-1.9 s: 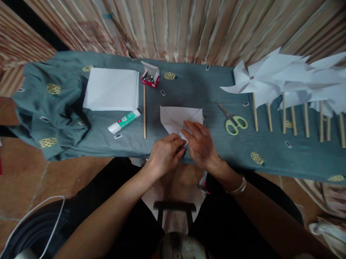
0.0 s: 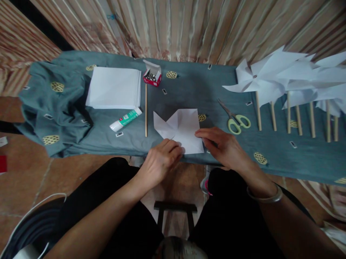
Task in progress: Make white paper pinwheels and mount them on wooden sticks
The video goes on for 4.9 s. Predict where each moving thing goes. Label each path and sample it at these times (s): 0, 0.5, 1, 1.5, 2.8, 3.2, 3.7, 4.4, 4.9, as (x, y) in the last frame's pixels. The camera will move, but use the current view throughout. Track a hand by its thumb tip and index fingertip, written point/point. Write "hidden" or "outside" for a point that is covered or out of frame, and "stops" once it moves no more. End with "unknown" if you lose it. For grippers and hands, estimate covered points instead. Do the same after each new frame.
right hand: (205, 140)/(193, 137) (192, 144)/(190, 143) (187, 140)/(185, 132) (183, 139)/(180, 135) (180, 136)/(176, 136) (182, 136)/(176, 138) (182, 141)/(172, 138) (184, 142)/(171, 137) (181, 141)/(169, 135)

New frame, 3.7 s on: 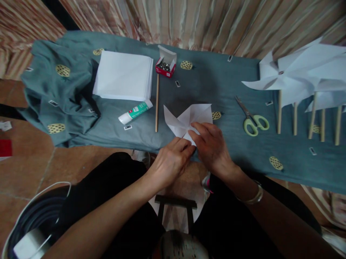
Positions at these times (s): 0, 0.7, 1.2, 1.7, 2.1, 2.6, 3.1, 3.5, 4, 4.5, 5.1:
white paper pinwheel without a stick: (189, 127) (189, 126) (189, 125) (190, 125) (187, 123) (182, 118) (177, 118) (189, 123) (200, 128) stops
left hand: (190, 154)/(194, 152) (189, 154)/(194, 153) (189, 156)/(192, 154) (189, 153)/(195, 146) (178, 145)/(184, 140) (189, 145)/(194, 137) (200, 153)/(202, 149) (201, 152)/(204, 147) (202, 153)/(201, 150) (197, 152)/(199, 151) (200, 154)/(201, 154)
right hand: (195, 139)/(184, 135) (196, 139)/(183, 133) (193, 138)/(181, 131) (218, 116)/(216, 100) (219, 113)/(217, 96) (219, 117)/(218, 104) (205, 111)/(207, 97) (222, 131)/(224, 122) (246, 147)/(230, 137) (233, 147)/(219, 140) (214, 141)/(208, 139)

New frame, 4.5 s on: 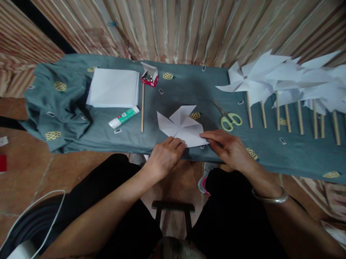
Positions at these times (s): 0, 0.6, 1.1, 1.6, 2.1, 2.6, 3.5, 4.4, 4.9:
right hand: (209, 142)/(197, 137) (192, 138)/(188, 137) (186, 131)/(183, 127) (183, 130)/(182, 128) (186, 132)/(182, 131) (185, 137)/(178, 136) (187, 136)/(179, 134) (186, 136)/(176, 134) (186, 135)/(176, 133)

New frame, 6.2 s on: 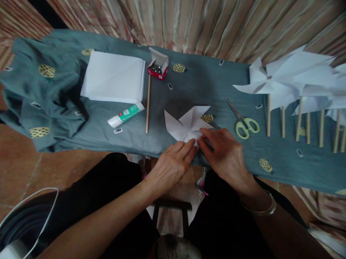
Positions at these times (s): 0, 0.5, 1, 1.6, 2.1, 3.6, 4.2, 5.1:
left hand: (190, 158)/(197, 147) (190, 158)/(197, 147) (190, 158)/(197, 148) (189, 157)/(197, 149) (190, 159)/(196, 151) (166, 118)/(172, 110) (182, 91)/(184, 82) (161, 125)/(152, 106)
right hand: (199, 140)/(199, 132) (202, 137)/(199, 128) (203, 136)/(198, 127) (199, 140)/(187, 136) (196, 140)/(184, 135) (195, 136)/(184, 134) (200, 132)/(187, 131) (205, 119)/(203, 108)

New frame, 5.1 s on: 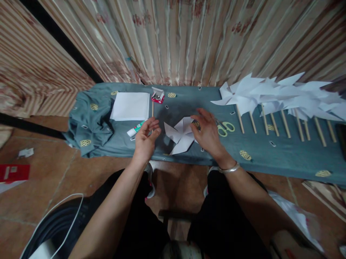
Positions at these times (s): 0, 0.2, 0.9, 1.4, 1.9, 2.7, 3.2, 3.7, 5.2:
white paper pinwheel without a stick: (182, 135) (181, 135) (182, 135) (182, 135) (181, 136) (182, 133) (181, 135) (182, 133) (176, 130)
left hand: (161, 129)/(155, 119) (162, 128)/(158, 118) (164, 129)/(159, 118) (160, 127)/(156, 118) (161, 126)/(156, 115) (160, 123)/(157, 114) (160, 123)/(155, 113) (163, 127)/(157, 117) (181, 140)/(177, 137)
right hand: (190, 124)/(189, 118) (186, 138)/(180, 133) (182, 143)/(181, 136) (180, 141)/(178, 137) (178, 144)/(177, 136) (181, 141)/(179, 134) (177, 142)/(176, 132) (193, 128)/(193, 120) (190, 130)/(187, 121)

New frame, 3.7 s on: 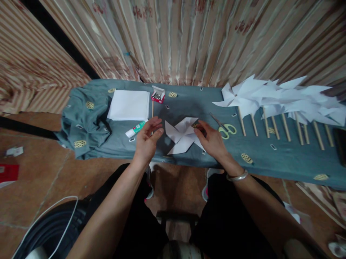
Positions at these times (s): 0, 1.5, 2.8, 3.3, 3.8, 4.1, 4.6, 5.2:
white paper pinwheel without a stick: (183, 135) (178, 132) (182, 134) (180, 133) (180, 129) (136, 111) (112, 108) (114, 108)
left hand: (164, 129)/(159, 118) (185, 144)/(179, 139) (182, 135)/(178, 129) (180, 135)/(178, 130) (176, 128)/(174, 127) (134, 112)/(132, 108) (110, 108)/(106, 104) (111, 107)/(107, 104)
right hand: (195, 130)/(195, 122) (193, 132)/(190, 123) (184, 135)/(183, 130) (202, 122)/(191, 127) (179, 127)/(181, 130) (160, 105)/(157, 107) (157, 97)/(159, 100) (156, 97)/(158, 99)

